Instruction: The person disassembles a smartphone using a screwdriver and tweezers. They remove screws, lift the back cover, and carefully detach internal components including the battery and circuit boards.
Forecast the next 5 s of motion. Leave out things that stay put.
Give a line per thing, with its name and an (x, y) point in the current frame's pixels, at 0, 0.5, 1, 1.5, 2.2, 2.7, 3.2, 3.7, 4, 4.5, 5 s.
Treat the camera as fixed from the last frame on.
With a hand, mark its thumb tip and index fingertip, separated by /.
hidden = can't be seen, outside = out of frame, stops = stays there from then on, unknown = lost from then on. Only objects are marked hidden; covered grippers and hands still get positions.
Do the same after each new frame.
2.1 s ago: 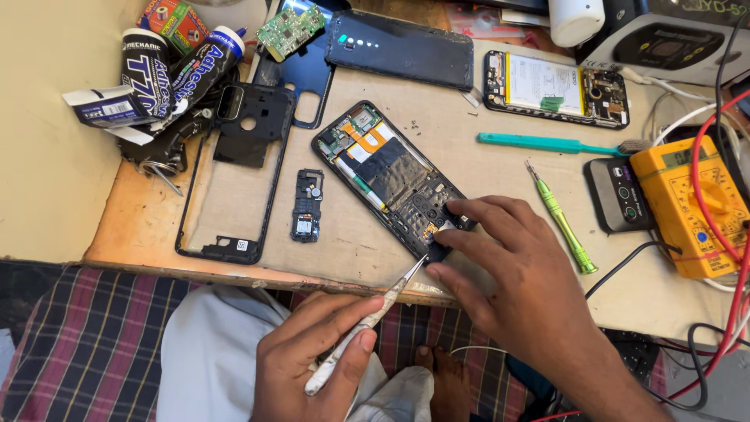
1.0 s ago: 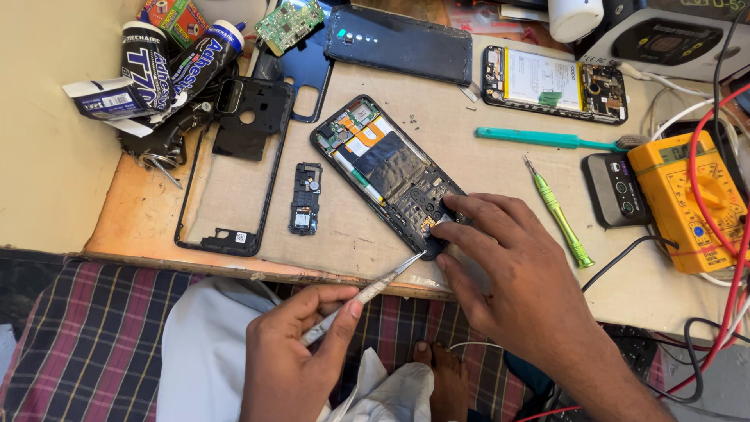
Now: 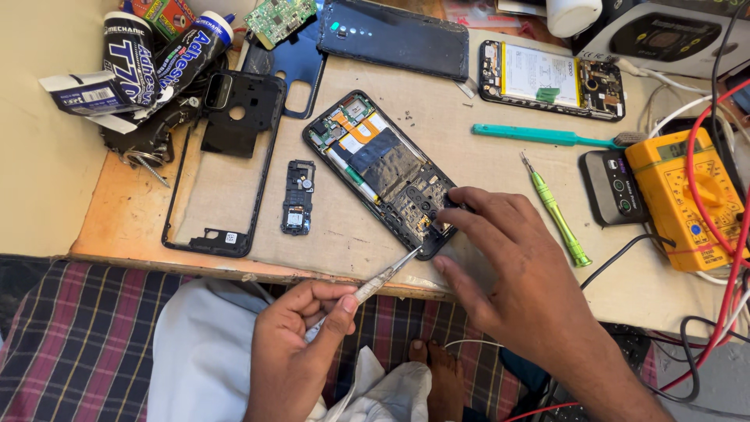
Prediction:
metal tweezers: (364, 292) (364, 296) (333, 315) (339, 315) (339, 312) (337, 302) (365, 271) (404, 250) (414, 243) (409, 244) (411, 232)
green precision screwdriver: (557, 213) (557, 213) (557, 213) (549, 213) (576, 253) (497, 256) (494, 249) (449, 246) (449, 244) (447, 238) (473, 231)
left hand: (354, 305)/(357, 296) (353, 308)/(356, 299) (323, 328)/(319, 311) (333, 334)/(320, 313) (334, 331)/(320, 310) (335, 318)/(323, 299) (383, 302)/(347, 259) (420, 275)/(386, 224) stops
right hand: (440, 268)/(442, 212) (434, 263)/(455, 192) (515, 239)/(525, 196) (501, 247)/(505, 212) (568, 263)/(551, 227) (512, 261)/(500, 250) (491, 259)/(498, 257) (488, 269)/(508, 268) (484, 263)/(464, 249) (419, 258)/(396, 215) (448, 249)/(421, 200)

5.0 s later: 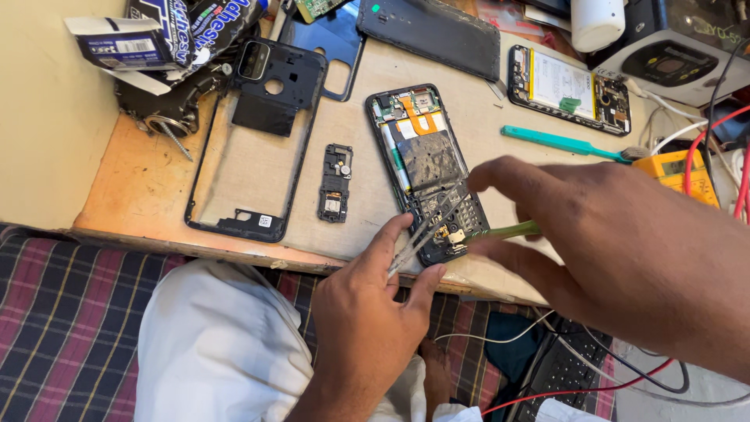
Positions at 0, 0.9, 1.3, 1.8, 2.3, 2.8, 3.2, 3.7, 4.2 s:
metal tweezers: (429, 227) (404, 258) (372, 264) (386, 259) (433, 288) (435, 289) (435, 290) (459, 246) (415, 72)
green precision screwdriver: (511, 231) (506, 234) (504, 235) (501, 232) (506, 233) (509, 234) (533, 227) (562, 246) (554, 213)
left hand: (441, 273)/(407, 217) (428, 289)/(418, 254) (434, 312)/(425, 272) (418, 278)/(398, 239) (406, 288)/(422, 254) (413, 285)/(425, 255) (416, 284)/(424, 255) (462, 263)/(455, 241) (409, 95)/(393, 84)
right hand: (482, 247)/(455, 197) (502, 249)/(490, 178) (494, 247)/(481, 178) (479, 242)/(453, 185) (502, 251)/(457, 204) (497, 248)/(473, 201) (541, 241)/(522, 194) (580, 259)/(587, 228) (563, 229)/(569, 205)

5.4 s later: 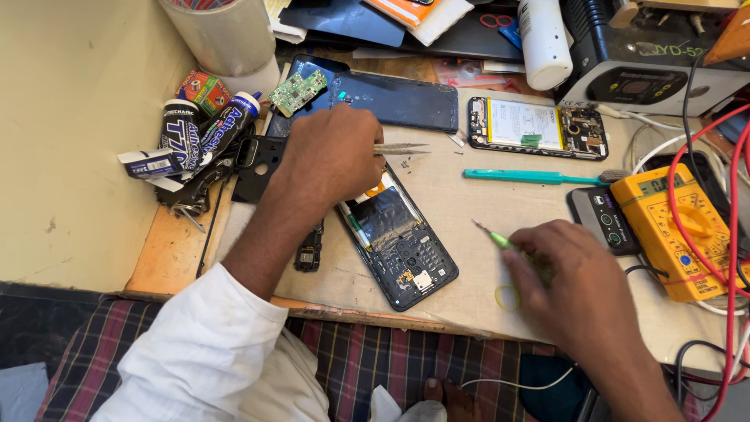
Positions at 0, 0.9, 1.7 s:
opened smartphone with orange flex cable: (391, 231) (391, 231) (399, 253)
metal tweezers: (381, 149) (364, 135) (329, 205)
green precision screwdriver: (518, 253) (496, 266) (489, 234)
left hand: (373, 164)/(369, 152) (368, 152)/(347, 169) (337, 215)/(329, 207)
right hand: (504, 258)/(514, 245) (483, 283)/(477, 251) (488, 251)/(486, 231)

